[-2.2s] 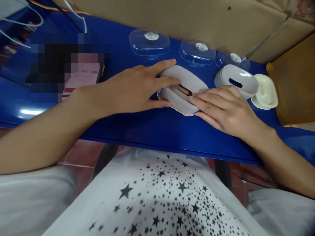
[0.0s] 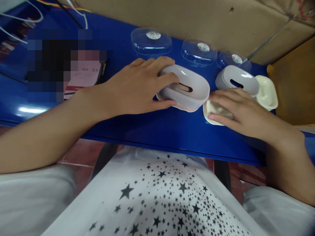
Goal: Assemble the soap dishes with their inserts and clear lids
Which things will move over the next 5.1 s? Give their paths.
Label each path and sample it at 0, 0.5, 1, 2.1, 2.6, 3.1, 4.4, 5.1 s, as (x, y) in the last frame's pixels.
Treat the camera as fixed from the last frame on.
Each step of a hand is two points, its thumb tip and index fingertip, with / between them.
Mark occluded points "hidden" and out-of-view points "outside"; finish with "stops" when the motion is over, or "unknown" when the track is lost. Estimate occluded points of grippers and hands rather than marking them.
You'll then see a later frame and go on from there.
grey slotted soap dish insert: (184, 87) (184, 87) (184, 87) (188, 95) (189, 95) (191, 96) (194, 93) (206, 77)
peach slotted soap dish insert: (182, 108) (183, 107) (182, 107) (186, 114) (188, 114) (189, 115) (189, 111) (170, 92)
cream soap dish base: (220, 111) (220, 110) (220, 110) (230, 107) (232, 106) (238, 113) stops
left hand: (176, 101)/(186, 77) (173, 103)/(182, 80) (174, 102)/(183, 81) (175, 109)/(184, 91) (173, 109)/(186, 96) (177, 110)/(189, 98) (182, 113)/(195, 64) (160, 99)/(159, 92)
right hand: (210, 118)/(204, 101) (211, 118)/(203, 100) (211, 119)/(204, 100) (227, 126)/(225, 89) (223, 121)/(224, 90) (207, 120)/(205, 86) (211, 114)/(201, 97) (213, 98)/(217, 83)

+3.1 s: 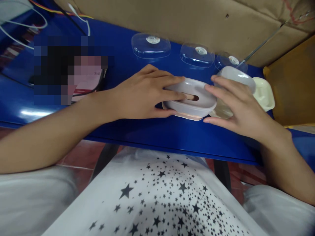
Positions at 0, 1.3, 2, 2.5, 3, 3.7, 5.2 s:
grey slotted soap dish insert: (190, 98) (192, 95) (204, 79) (196, 81) (206, 79) stops
peach slotted soap dish insert: (188, 116) (187, 112) (169, 94) (153, 74) (164, 78) (172, 90) (172, 85)
clear lid with sticker: (197, 56) (197, 56) (197, 56) (197, 56) (197, 56) (194, 51) (167, 80)
left hand: (176, 111)/(187, 100) (181, 114)/(193, 67) (160, 101)/(158, 94) (147, 87)/(143, 76) (156, 90)/(155, 83) (162, 103)/(161, 91) (167, 99)/(167, 59)
right hand: (206, 120)/(203, 87) (209, 114)/(199, 98) (211, 99)/(214, 85) (206, 103)/(203, 89) (243, 77)/(243, 64) (195, 59)/(193, 51) (177, 111)/(172, 75)

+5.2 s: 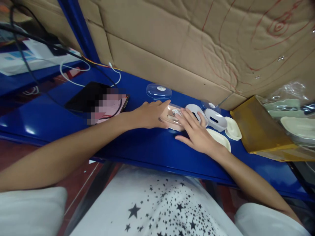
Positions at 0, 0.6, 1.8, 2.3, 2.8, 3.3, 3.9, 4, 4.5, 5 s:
grey slotted soap dish insert: (196, 114) (196, 114) (196, 114) (196, 114) (196, 114) (196, 114) (196, 114) (196, 114) (195, 116) (191, 124)
peach slotted soap dish insert: (172, 117) (169, 108) (174, 109) (170, 112) (168, 108) (164, 107) (155, 98) stops
cream soap dish base: (220, 140) (220, 140) (220, 140) (220, 140) (220, 140) (220, 140) (220, 140) (220, 140) (220, 140) (211, 140)
clear lid with sticker: (173, 115) (171, 106) (174, 105) (171, 110) (169, 106) (164, 105) (156, 97) stops
left hand: (168, 126)/(170, 101) (165, 116)/(168, 99) (169, 119)/(172, 103) (162, 119)/(169, 103) (161, 113)/(167, 100) (162, 113)/(160, 102) (163, 109)/(171, 104) (168, 117)/(178, 114) (183, 123)/(189, 125) (181, 132)/(193, 115)
right hand: (176, 136)/(176, 112) (182, 151)/(173, 146) (195, 154)/(187, 153) (191, 139)/(185, 136) (192, 140)/(187, 136) (172, 99)/(166, 92) (210, 111)/(205, 107) (222, 116)/(216, 114) (225, 130)/(226, 136) (220, 136)/(218, 134)

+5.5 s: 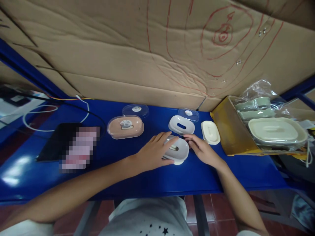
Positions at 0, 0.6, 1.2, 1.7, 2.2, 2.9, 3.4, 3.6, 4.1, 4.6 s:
grey slotted soap dish insert: (176, 149) (165, 148) (159, 152) (156, 146) (158, 144) (155, 126) (155, 118) stops
grey slotted soap dish insert: (182, 126) (182, 126) (182, 126) (182, 126) (182, 126) (182, 126) (182, 126) (182, 126) (182, 126) (166, 142)
cream soap dish base: (179, 161) hidden hidden hidden hidden hidden hidden hidden (165, 155) (156, 150)
cream soap dish base: (210, 132) (210, 132) (210, 132) (210, 132) (210, 132) (210, 132) (206, 129) (211, 142) hidden hidden
clear lid with sticker: (135, 111) (135, 111) (135, 111) (160, 118) (159, 143) (155, 125) (155, 116) stops
left hand: (172, 161)/(177, 138) (158, 160)/(165, 143) (151, 165)/(160, 145) (150, 160)/(153, 134) (154, 157)/(153, 128) (141, 141)/(145, 128) (149, 141)/(153, 126) (169, 158)/(179, 142) (157, 162)/(166, 146) (155, 154)/(156, 130)
right hand: (189, 141)/(183, 136) (173, 160)/(167, 148) (143, 118)/(138, 108) (164, 128)/(165, 114) (168, 155)/(164, 137) (160, 136)/(160, 121) (199, 132)/(202, 123) (206, 153)/(205, 141) (181, 141)/(181, 127) (171, 155)/(166, 143)

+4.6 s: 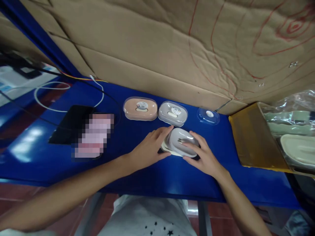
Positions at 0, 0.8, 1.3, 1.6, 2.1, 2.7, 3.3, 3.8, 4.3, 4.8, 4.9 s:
grey slotted soap dish insert: (184, 142) (176, 144) (175, 139) (176, 142) (175, 143) (202, 131) (213, 123) stops
peach slotted soap dish insert: (140, 109) (140, 109) (140, 109) (140, 109) (140, 109) (140, 110) (154, 120) (162, 136) (162, 144) (167, 147) (170, 144)
clear lid with sticker: (141, 107) (141, 107) (141, 107) (141, 107) (141, 107) (140, 107) (155, 118) (163, 134) (153, 118) (145, 106) (145, 106)
clear lid with sticker: (208, 115) (208, 115) (205, 127) (178, 140) (175, 141) (202, 130) (214, 121) stops
left hand: (168, 152)/(173, 128) (167, 152)/(174, 137) (164, 146)/(170, 130) (169, 151)/(172, 127) (171, 153)/(174, 129) (149, 122)/(149, 107) (158, 133)/(164, 120) (162, 146)/(168, 126) (155, 125)/(151, 112) (163, 138)/(167, 126) (168, 155)/(174, 139)
right hand: (185, 157)/(182, 143) (197, 136)/(196, 122) (201, 133)/(205, 120) (179, 154)/(181, 131) (173, 156)/(175, 133) (201, 137)/(203, 122) (194, 136)/(192, 126) (188, 142)/(185, 133) (172, 163)/(167, 150) (172, 159)/(167, 151) (174, 158)/(168, 150)

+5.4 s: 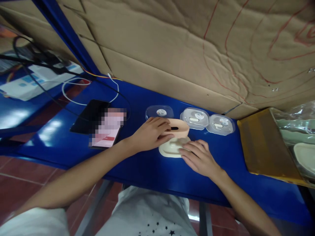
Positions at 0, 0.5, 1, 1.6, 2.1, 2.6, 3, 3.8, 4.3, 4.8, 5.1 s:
grey slotted soap dish insert: (194, 119) (194, 119) (194, 119) (194, 119) (191, 130) (193, 141) (194, 128) (193, 125) stops
grey slotted soap dish insert: (220, 125) (220, 125) (220, 125) (220, 125) (220, 125) (220, 125) (220, 125) (220, 125) (220, 125) (222, 130) (221, 136)
peach slotted soap dish insert: (173, 128) (166, 124) (165, 123) (161, 124) (159, 121) (163, 121) stops
cream soap dish base: (173, 147) (172, 148) (159, 144) stops
clear lid with sticker: (195, 118) (195, 118) (193, 116) (188, 110) (186, 108) stops
left hand: (172, 136)/(171, 131) (162, 133)/(164, 127) (169, 145)/(175, 130) (163, 138)/(166, 132) (158, 133)/(165, 128) (162, 133)/(168, 129) stops
right hand: (184, 155)/(178, 152) (177, 163)/(168, 162) (196, 126)/(196, 111) (188, 117)/(188, 107) (192, 129)/(190, 119) (199, 154)/(192, 142) (196, 140)/(193, 130) (197, 135)/(193, 130) (218, 135)/(226, 118) (221, 138)/(224, 124) (227, 132)/(225, 122)

